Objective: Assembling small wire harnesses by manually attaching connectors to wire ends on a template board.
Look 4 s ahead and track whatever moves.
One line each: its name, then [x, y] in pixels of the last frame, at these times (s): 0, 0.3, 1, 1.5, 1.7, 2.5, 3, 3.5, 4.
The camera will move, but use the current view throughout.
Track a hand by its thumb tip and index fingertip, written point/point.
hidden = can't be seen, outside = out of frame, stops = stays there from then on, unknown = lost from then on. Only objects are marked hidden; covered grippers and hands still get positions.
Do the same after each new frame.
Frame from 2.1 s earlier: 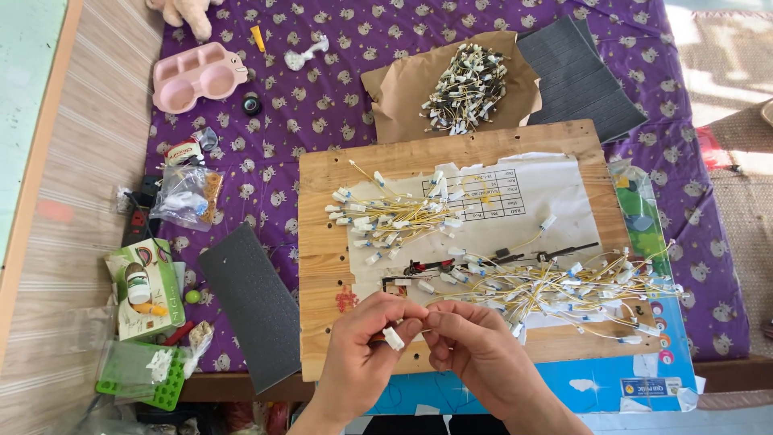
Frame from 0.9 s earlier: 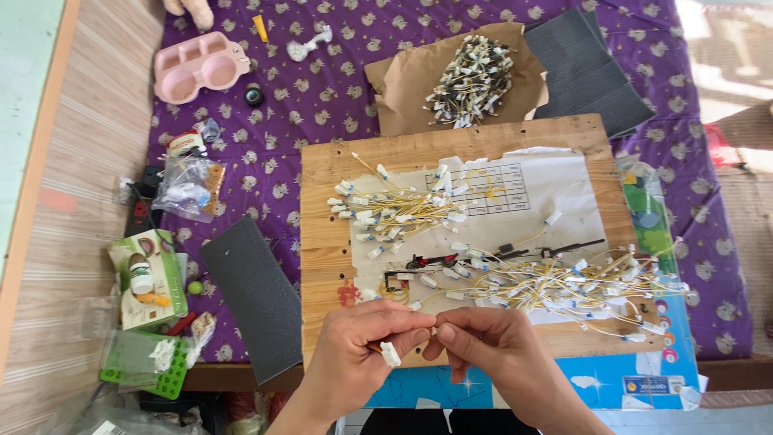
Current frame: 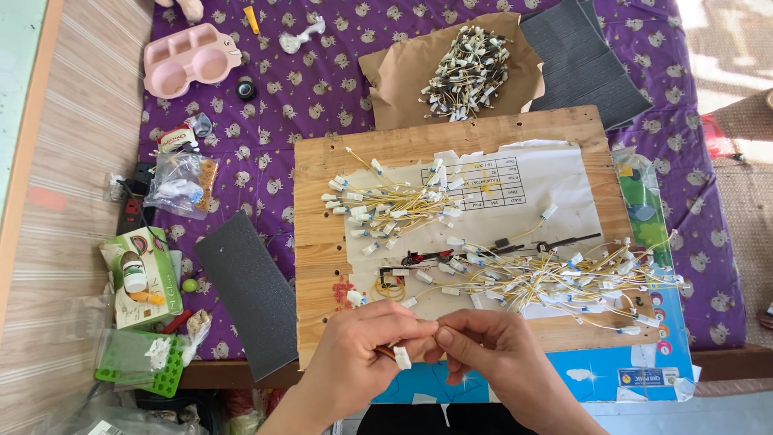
white plug with short red and black wires: [399, 356] [425, 340] [391, 212] [379, 214] [378, 215] [324, 246] [350, 323] [362, 328] [396, 355]
yellow wire with white connector: [396, 317] [413, 315] [376, 203] hidden hidden hidden hidden hidden hidden
yellow wire with white connector: hidden hidden hidden hidden hidden [435, 257] [419, 313] [393, 319] [415, 327]
left hand: [417, 339]/[436, 326] [420, 336]/[446, 312] [399, 224]/[394, 209] [376, 219]/[382, 211] [384, 222]/[389, 217] [339, 256]/[337, 253] [349, 326]/[352, 316] [386, 332]/[388, 336] [410, 336]/[412, 323]
right hand: [437, 336]/[423, 351] [448, 333]/[436, 340] [578, 274]/[573, 287] [537, 244]/[529, 248] [482, 223]/[482, 194] [460, 243]/[460, 244] [434, 317]/[443, 315] [393, 331]/[387, 333] [418, 323]/[408, 331]

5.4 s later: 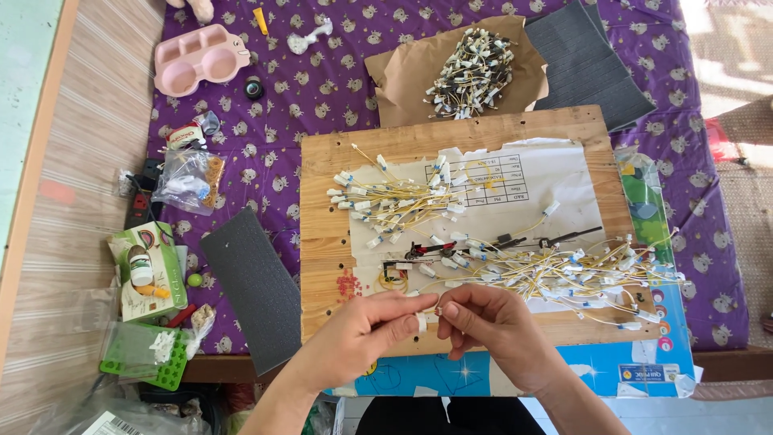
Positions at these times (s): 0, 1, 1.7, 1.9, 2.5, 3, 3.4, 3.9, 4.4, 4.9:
white plug with short red and black wires: [420, 323] [399, 225] [339, 274] [332, 281] [369, 289] [400, 338] [395, 328] [406, 344] [381, 320] [387, 314]
yellow wire with white connector: [430, 307] [389, 210] hidden hidden hidden hidden hidden hidden hidden hidden
yellow wire with white connector: hidden [585, 250] [372, 253] [371, 264] [412, 317] [422, 304] [422, 304] [382, 298] [421, 326] [426, 318]
left hand: [417, 319]/[438, 297] [388, 225]/[397, 225] [375, 263]/[374, 272] [368, 270]/[367, 283] [372, 298]/[368, 288] [399, 327]/[419, 324] [418, 313]/[425, 306] [416, 314]/[424, 308] [418, 321]/[418, 328] [424, 311]/[425, 313]
right hand: [444, 307]/[439, 318] [585, 243]/[576, 251] [420, 290]/[419, 278] [420, 299]/[416, 295] [439, 318]/[430, 315] [424, 312]/[416, 319] [425, 307]/[418, 316] [428, 313]/[415, 326] [430, 326]/[425, 339] [436, 318]/[430, 332]

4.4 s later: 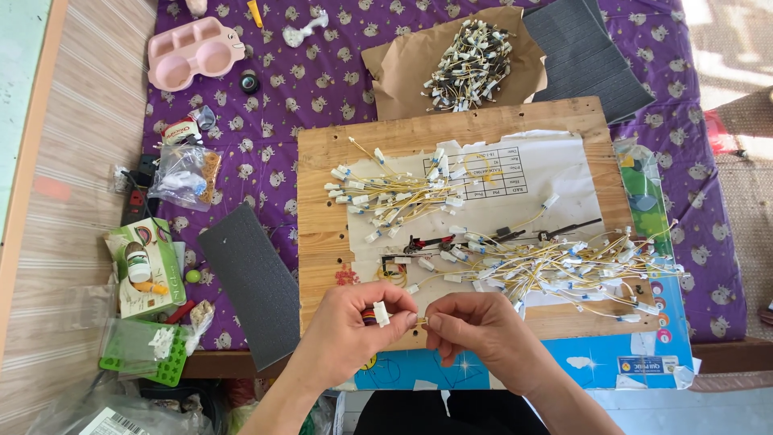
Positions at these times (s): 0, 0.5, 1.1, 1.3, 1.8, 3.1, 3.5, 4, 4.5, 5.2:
white plug with short red and black wires: [378, 314] [384, 308] [414, 329] [410, 326] [416, 334] [427, 320] [433, 321] [435, 315] [379, 215] [417, 204]
yellow wire with white connector: [418, 320] [424, 312] [420, 275] [420, 263] [430, 300] [426, 302] [425, 293] [419, 286] [397, 215] hidden
left hand: [415, 315]/[415, 322] [421, 305]/[422, 307] [402, 321]/[428, 305] [400, 319]/[430, 301] [410, 308]/[431, 299] [423, 312]/[446, 278] [436, 316]/[447, 297] [438, 312]/[446, 297] [414, 228]/[401, 207] [414, 200]/[420, 200]
right hand: [428, 319]/[423, 333] [433, 311]/[427, 326] [449, 290]/[442, 297] [454, 287]/[446, 296] [441, 307]/[425, 311] [450, 316]/[437, 317] [440, 321]/[428, 328] [444, 317]/[431, 322] [534, 274]/[524, 273] [538, 218]/[538, 201]

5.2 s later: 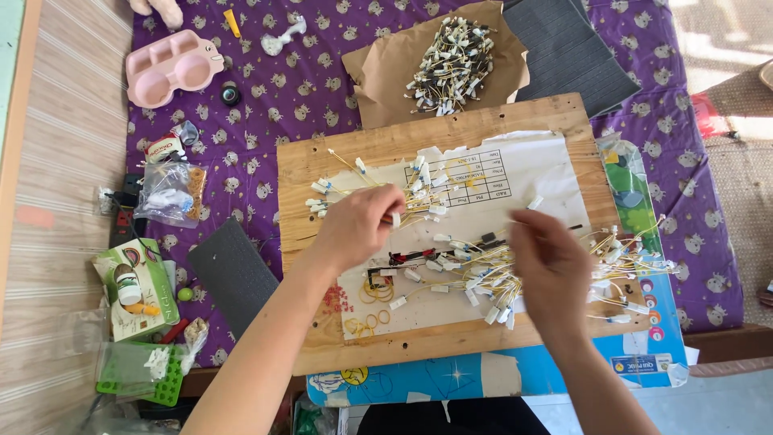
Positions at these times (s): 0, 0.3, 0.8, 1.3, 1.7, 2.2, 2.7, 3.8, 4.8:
white plug with short red and black wires: [394, 220] [357, 281] [321, 283] [314, 274] [335, 276] [378, 331] [379, 366] [419, 341] [364, 190]
yellow wire with white connector: [515, 230] [407, 270] [372, 387] [407, 353] [380, 337] [406, 321] [373, 321] [423, 329] [318, 208]
left hand: [391, 216]/[397, 216] [379, 285]/[383, 285] [322, 288]/[323, 284] [321, 280]/[322, 278] [333, 284]/[339, 280] [400, 324]/[411, 311] [383, 334]/[407, 327] [421, 340]/[430, 321] [360, 196]/[369, 190]
right hand: [514, 231]/[513, 214] [418, 273]/[414, 263] [406, 361]/[388, 340] [416, 346]/[414, 343] [403, 328]/[396, 327] [412, 315]/[403, 322] [419, 326]/[410, 343] [429, 336]/[420, 348] [565, 244]/[558, 245]

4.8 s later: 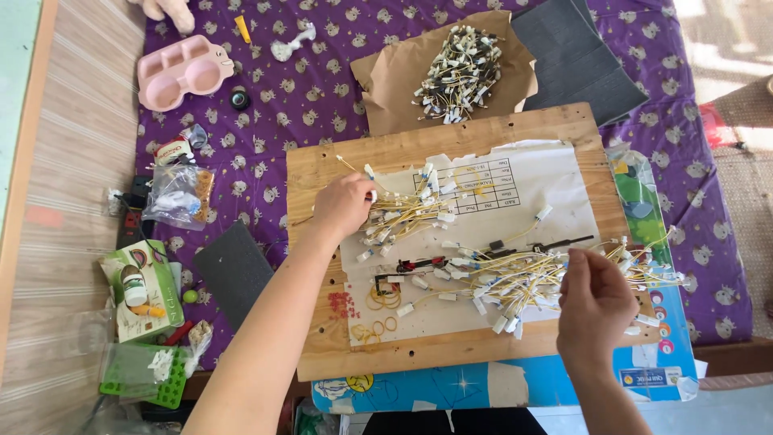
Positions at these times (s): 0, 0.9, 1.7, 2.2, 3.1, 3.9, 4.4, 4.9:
white plug with short red and black wires: [372, 196] [343, 284] [389, 335] [405, 367] [401, 392] [434, 341] [325, 175] [343, 164]
yellow wire with white connector: [582, 251] [435, 300] [407, 296] [415, 305] [386, 331] [418, 329] [324, 205] hidden
left hand: [368, 202]/[376, 196] [341, 287]/[349, 281] [408, 321]/[411, 319] [387, 343]/[426, 320] [420, 346]/[430, 338] [435, 344]/[444, 318] [335, 181]/[327, 194] [351, 176]/[342, 177]
right hand: [576, 254]/[568, 255] [476, 311]/[462, 292] [422, 307]/[416, 321] [436, 316]/[427, 324] [440, 330]/[427, 340] [446, 330]/[432, 335] [561, 265]/[553, 273] [594, 264]/[579, 272]

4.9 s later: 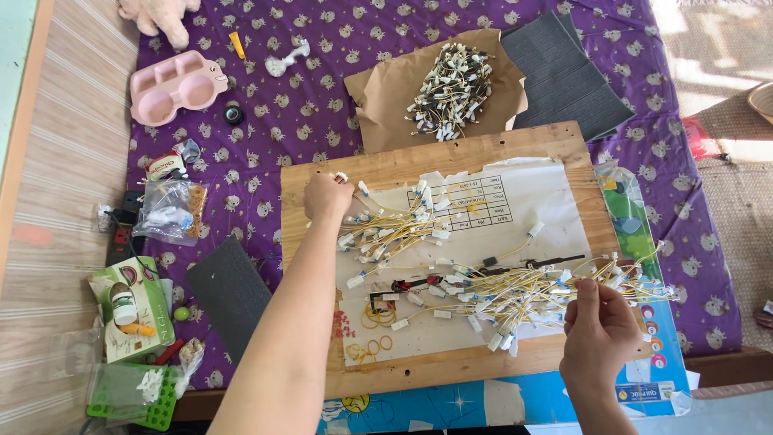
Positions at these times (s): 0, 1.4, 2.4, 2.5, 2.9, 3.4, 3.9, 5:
white plug with short red and black wires: [341, 178] [306, 308] [347, 334] [342, 333] [350, 355] [355, 374] [368, 400] [408, 365]
yellow wire with white connector: [585, 278] [368, 374] [379, 382] [372, 361] [374, 367] [393, 349] [394, 361] [414, 355]
left hand: [348, 190]/[339, 190] [331, 309]/[333, 313] [344, 339]/[348, 330] [346, 334]/[352, 336] [388, 353]/[382, 353] [391, 357]/[394, 354] [386, 364]/[398, 364] [406, 370]/[417, 344]
right hand: [590, 279]/[575, 286] [411, 365]/[409, 360] [400, 367]/[394, 362] [394, 350]/[388, 349] [393, 350]/[387, 353] [400, 351]/[392, 354] [406, 355]/[397, 365] [420, 354]/[414, 359]

